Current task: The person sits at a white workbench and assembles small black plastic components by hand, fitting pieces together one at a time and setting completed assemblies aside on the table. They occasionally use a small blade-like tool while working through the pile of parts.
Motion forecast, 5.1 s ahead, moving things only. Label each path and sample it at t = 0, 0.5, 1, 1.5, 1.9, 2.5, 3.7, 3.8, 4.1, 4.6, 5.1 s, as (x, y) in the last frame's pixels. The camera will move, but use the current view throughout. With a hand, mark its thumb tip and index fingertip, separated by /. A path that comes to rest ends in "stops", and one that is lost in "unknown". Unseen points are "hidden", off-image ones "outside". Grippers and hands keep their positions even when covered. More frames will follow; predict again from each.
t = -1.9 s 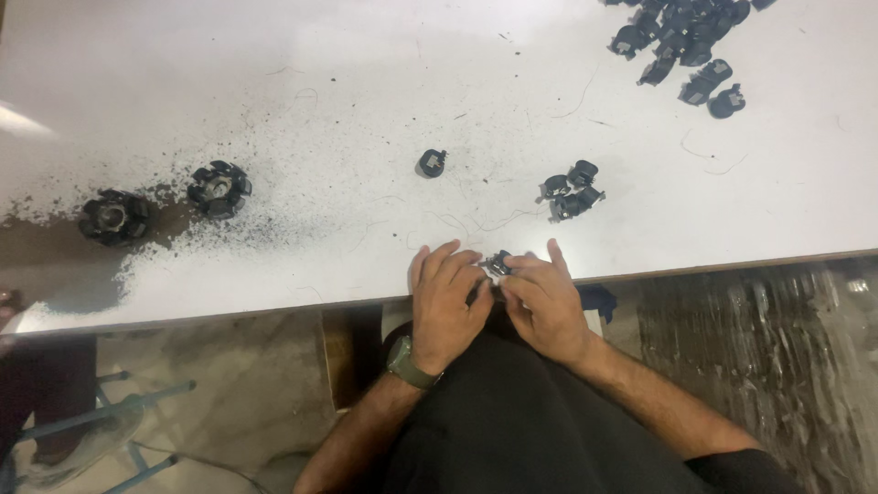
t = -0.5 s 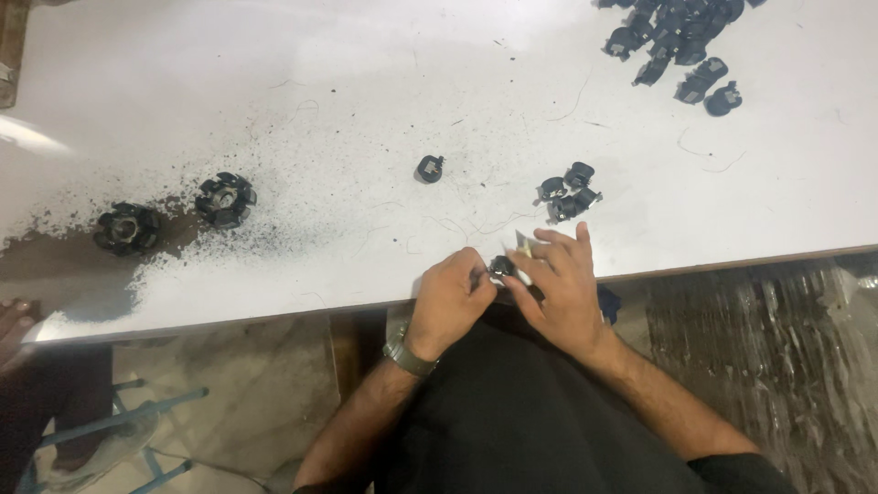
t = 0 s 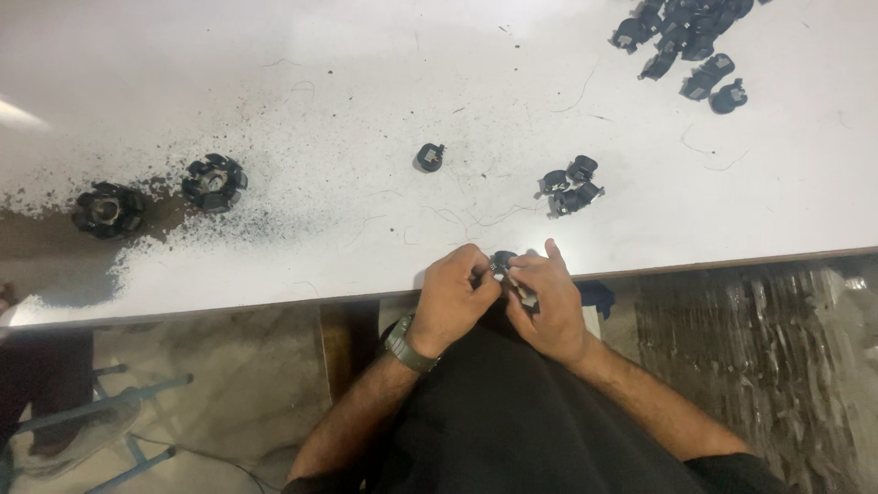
small blade tool with taped handle: (520, 291) (570, 233) (522, 254) (540, 249) (526, 248) (522, 248) (520, 297) (522, 300) (520, 301) (525, 268) (530, 235)
small black coil bobbin: (502, 265) (553, 208) stops
small black coil bobbin: (429, 158) (429, 158) (429, 158) (429, 158) (441, 218) (503, 265) (500, 265) (501, 265) (499, 267) (497, 265) (502, 258)
left hand: (490, 272)/(481, 273) (451, 204)/(442, 175) (466, 208)/(460, 203) (396, 227)/(380, 188) (432, 230)/(441, 208) (491, 282)/(492, 254) (488, 281)/(490, 271) (491, 282)/(493, 272) (488, 278)/(486, 271) (484, 279)/(485, 271) (488, 268)/(484, 248)
right hand: (512, 290)/(516, 270) (568, 237)/(571, 222) (511, 281)/(507, 267) (522, 272)/(527, 260) (510, 275)/(513, 262) (501, 281)/(514, 254) (509, 290)/(511, 279) (508, 292)/(511, 280) (508, 292)/(510, 282) (509, 291)/(503, 283) (507, 279)/(516, 246)

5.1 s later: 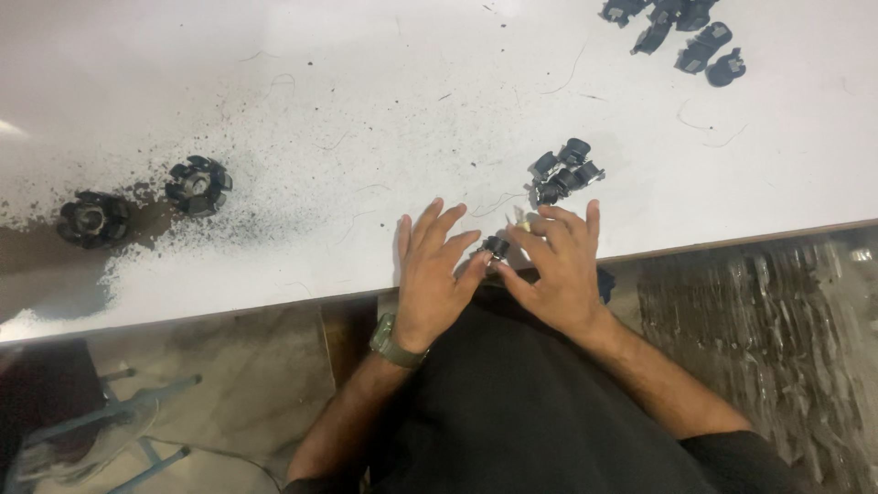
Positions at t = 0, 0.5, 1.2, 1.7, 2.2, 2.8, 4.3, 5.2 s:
small blade tool with taped handle: (524, 222) (512, 235) (513, 234) (519, 285) (717, 195) (744, 212) (497, 235) (530, 263)
small black coil bobbin: (497, 247) (495, 255) (493, 258) (497, 259) (539, 215) hidden hidden hidden
bunch of small black coil bobbins: (568, 163) (568, 163) (568, 163) (568, 163) (568, 163) (634, 170) hidden hidden
round black stator with metal hub: (198, 187) (198, 187) (198, 187) (198, 187) (198, 187) (198, 187) (278, 189) (494, 247)
left hand: (482, 257)/(478, 237) (483, 269)/(482, 258) (474, 259)/(465, 257) (482, 269)/(476, 267) (547, 235)/(536, 167) (636, 184)/(660, 174) (319, 213)/(227, 148) (492, 256)/(491, 232)
right hand: (503, 267)/(510, 234) (494, 272)/(504, 246) (497, 271)/(504, 246) (504, 279)/(506, 265) (701, 198)/(726, 185) (742, 211)/(752, 211) (489, 237)/(484, 242) (520, 266)/(530, 253)

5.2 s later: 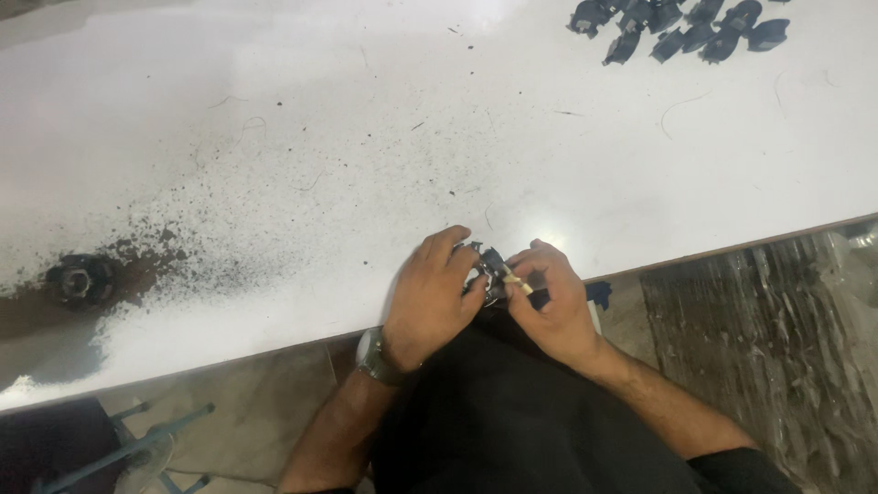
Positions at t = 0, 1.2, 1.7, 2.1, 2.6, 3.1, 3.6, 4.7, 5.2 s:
small blade tool with taped handle: (520, 283) (511, 292) (508, 289) (522, 275) (506, 270) (506, 291) (509, 295) (626, 183) (643, 168)
round black stator with metal hub: (479, 274) (474, 277) (473, 274) (468, 276) (472, 277) (471, 282) (473, 280) (605, 198) (621, 178)
round black stator with metal hub: (80, 281) (80, 281) (80, 281) (80, 281) (80, 281) (80, 281) (80, 281) (179, 250) (436, 269)
left hand: (481, 279)/(476, 255) (481, 278)/(473, 273) (478, 274)/(471, 270) (455, 265)/(443, 251) (459, 278)/(459, 266) (462, 268)/(459, 257) (463, 281)/(459, 270) (257, 282)/(157, 218) (474, 292)/(432, 220)
right hand: (510, 286)/(519, 272) (500, 289)/(501, 276) (498, 285)/(497, 275) (514, 277)/(517, 267) (496, 270)/(500, 261) (491, 285)/(491, 274) (491, 285)/(490, 273) (626, 196)/(636, 195) (639, 176)/(650, 170)

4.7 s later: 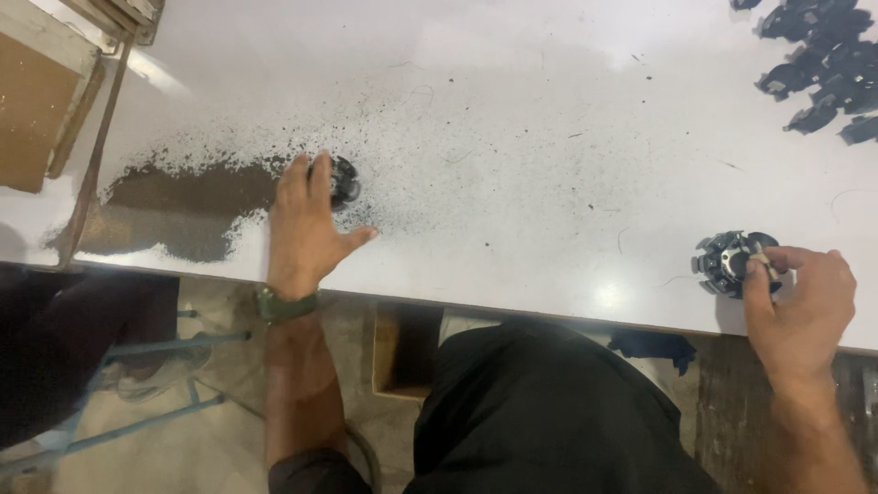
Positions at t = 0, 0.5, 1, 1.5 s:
small blade tool with taped handle: (761, 257) (788, 247) (621, 315) (615, 314)
round black stator with metal hub: (735, 263) (762, 249) (778, 247) (778, 247)
round black stator with metal hub: (331, 182) (556, 274) (594, 290) (592, 289)
left hand: (372, 234)/(318, 150) (570, 311)/(556, 229) (583, 301)/(580, 282) (585, 303)/(585, 293)
right hand: (757, 269)/(770, 271) (779, 253)/(796, 251) (614, 316)/(626, 305) (604, 309)/(612, 297)

